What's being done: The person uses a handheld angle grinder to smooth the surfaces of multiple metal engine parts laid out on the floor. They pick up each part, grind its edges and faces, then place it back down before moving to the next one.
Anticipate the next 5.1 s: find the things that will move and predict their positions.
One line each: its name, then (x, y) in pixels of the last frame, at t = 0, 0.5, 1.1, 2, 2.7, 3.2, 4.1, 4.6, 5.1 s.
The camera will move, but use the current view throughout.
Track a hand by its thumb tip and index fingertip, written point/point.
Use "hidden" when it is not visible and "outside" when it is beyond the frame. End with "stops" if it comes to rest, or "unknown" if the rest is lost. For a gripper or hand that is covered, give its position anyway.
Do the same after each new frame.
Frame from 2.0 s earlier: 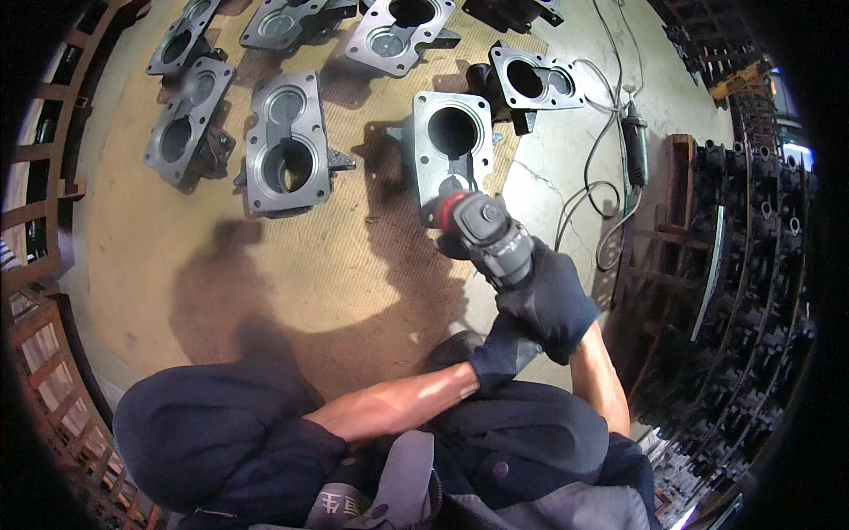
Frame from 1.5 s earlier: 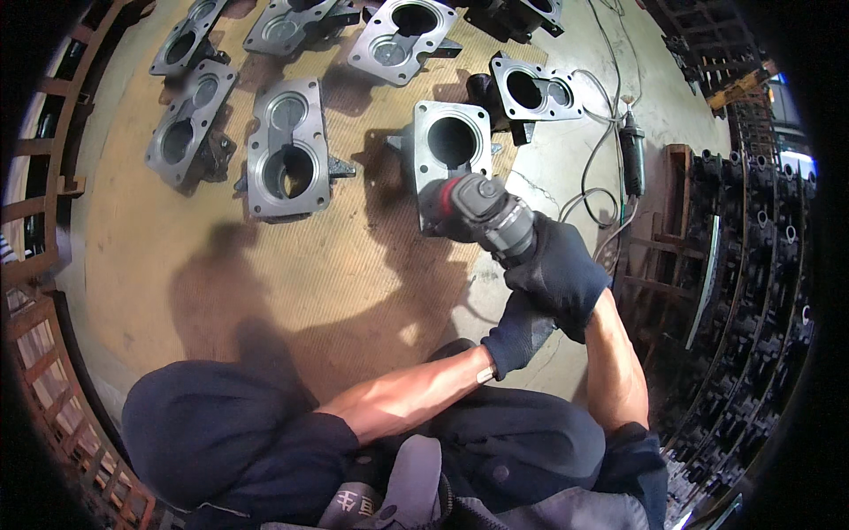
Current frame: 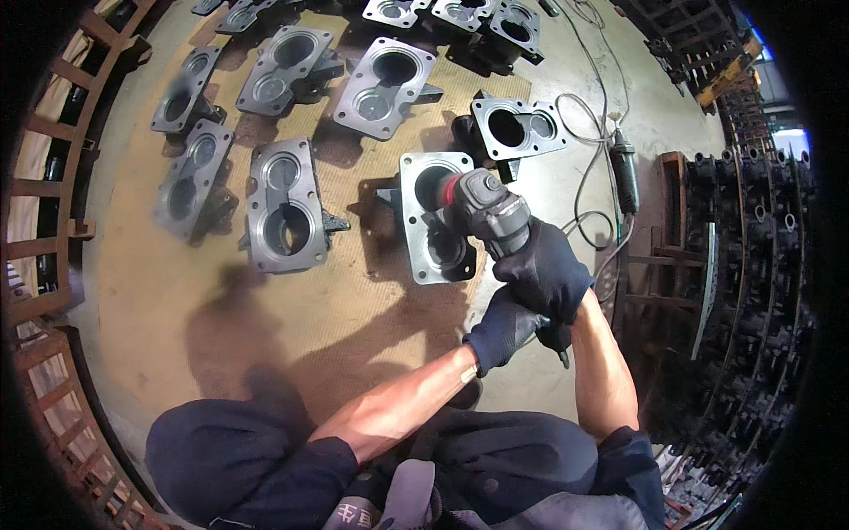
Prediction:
angle grinder with red hub: (505, 228) (583, 241) (585, 274) (473, 243) (466, 246) (521, 227) (549, 228) (539, 225) (519, 223)
left hand: (554, 303)/(552, 290) (412, 252)/(438, 208) (474, 240)/(449, 209) (524, 334)/(510, 297) (527, 327)/(514, 295) (559, 316)/(553, 298) (578, 321)/(575, 300) (571, 317)/(569, 291) (560, 317)/(550, 284)
right hand: (500, 270)/(505, 245) (562, 259)/(562, 244) (565, 297)/(563, 279) (462, 285)/(473, 264) (466, 280)/(478, 253) (526, 268)/(521, 260) (537, 265)/(542, 250) (527, 260)/(530, 239) (508, 266)/(511, 249)

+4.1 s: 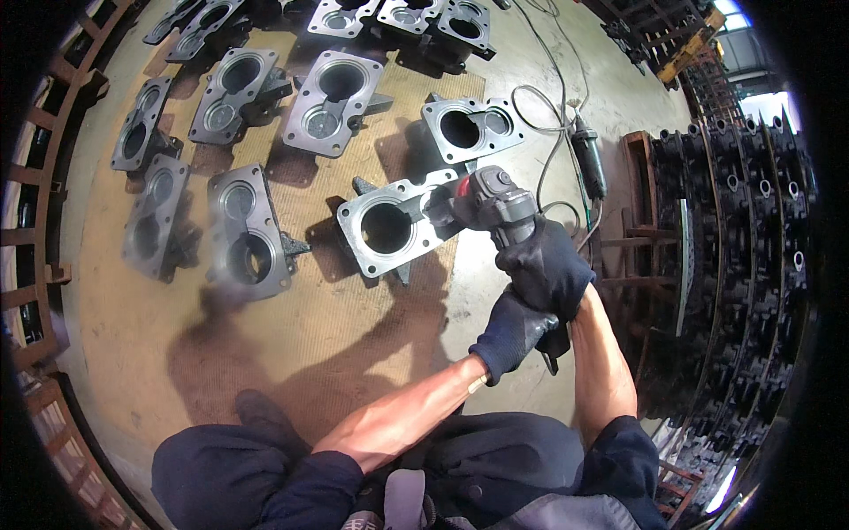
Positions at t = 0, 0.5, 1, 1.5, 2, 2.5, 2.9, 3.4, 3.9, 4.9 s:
angle grinder with red hub: (515, 228) (505, 226) (484, 227) (456, 220) (433, 302) (460, 282) (463, 256) (439, 236) (460, 165) (426, 182)
left hand: (554, 317)/(549, 297) (547, 314)/(542, 288) (535, 315)/(522, 283) (515, 299)/(504, 273) (510, 361)/(505, 331) (511, 346)/(504, 319) (520, 326)/(509, 299) (491, 296)/(488, 277) (518, 308)/(507, 283) (490, 268)/(492, 244)
right hand: (506, 266)/(510, 250) (495, 263)/(496, 242) (476, 271)/(478, 253) (454, 266)/(449, 247) (438, 344)/(453, 303) (459, 316)/(469, 284) (459, 297)/(467, 269) (439, 280)/(436, 264) (471, 239)/(456, 223) (410, 210)/(418, 184)

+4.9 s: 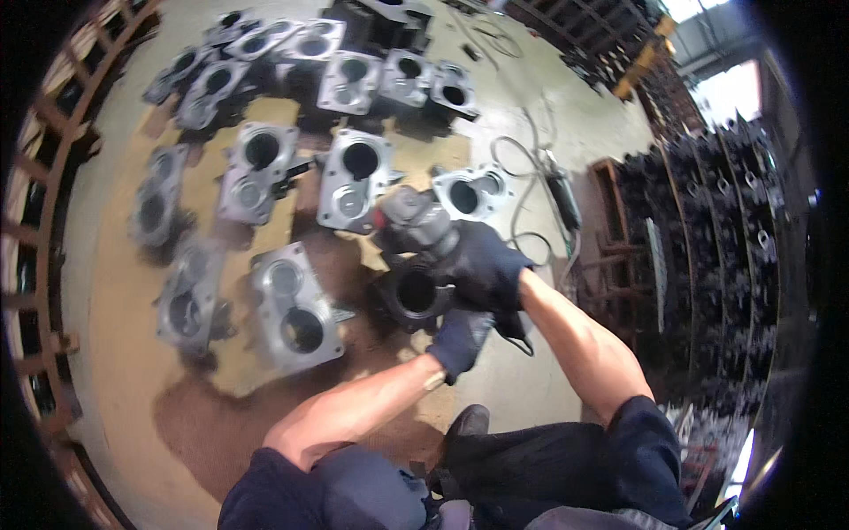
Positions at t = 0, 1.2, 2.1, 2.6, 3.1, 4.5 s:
angle grinder with red hub: (440, 246) (407, 144) (433, 235) (393, 215) (395, 319) (394, 298)
left hand: (499, 310)/(496, 290) (454, 192)/(459, 200) (490, 294)/(484, 280) (457, 265)/(457, 258) (456, 340)/(463, 320) (462, 346)/(458, 323)
right hand: (437, 275)/(436, 250) (418, 169)/(413, 167) (432, 271)/(426, 249) (398, 253)/(392, 236) (394, 349)/(392, 323) (388, 334)/(384, 305)

